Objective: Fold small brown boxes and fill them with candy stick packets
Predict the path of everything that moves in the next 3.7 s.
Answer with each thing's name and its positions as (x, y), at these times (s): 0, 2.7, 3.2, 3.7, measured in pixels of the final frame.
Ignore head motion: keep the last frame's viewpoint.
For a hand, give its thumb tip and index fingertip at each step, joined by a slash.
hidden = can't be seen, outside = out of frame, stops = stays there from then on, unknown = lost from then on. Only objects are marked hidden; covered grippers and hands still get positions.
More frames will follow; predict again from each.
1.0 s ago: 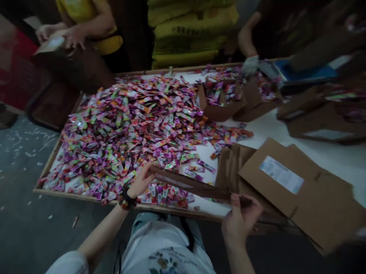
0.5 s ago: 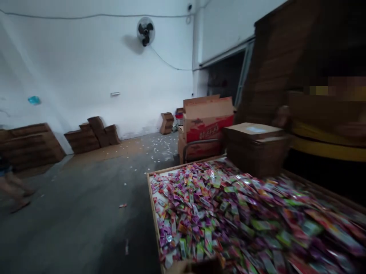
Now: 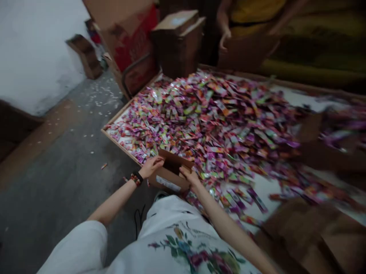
small brown cardboard box with white label: (170, 172) (176, 164) (175, 167) (187, 174)
left hand: (164, 165)/(166, 163) (164, 164)/(170, 166) (162, 170)/(168, 167) (170, 176)/(176, 176)

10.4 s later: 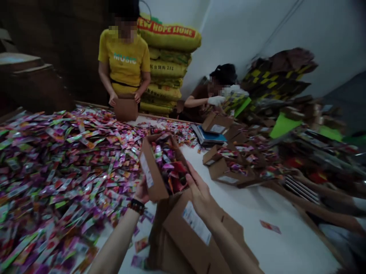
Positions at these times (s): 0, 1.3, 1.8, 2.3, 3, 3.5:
small brown cardboard box with white label: (164, 166) (185, 148) (185, 148) (185, 148) (185, 148) hidden
small brown cardboard box with white label: (203, 232) (217, 244) outside outside outside outside
left hand: (146, 175)/(155, 175) (195, 212)/(191, 198) unknown

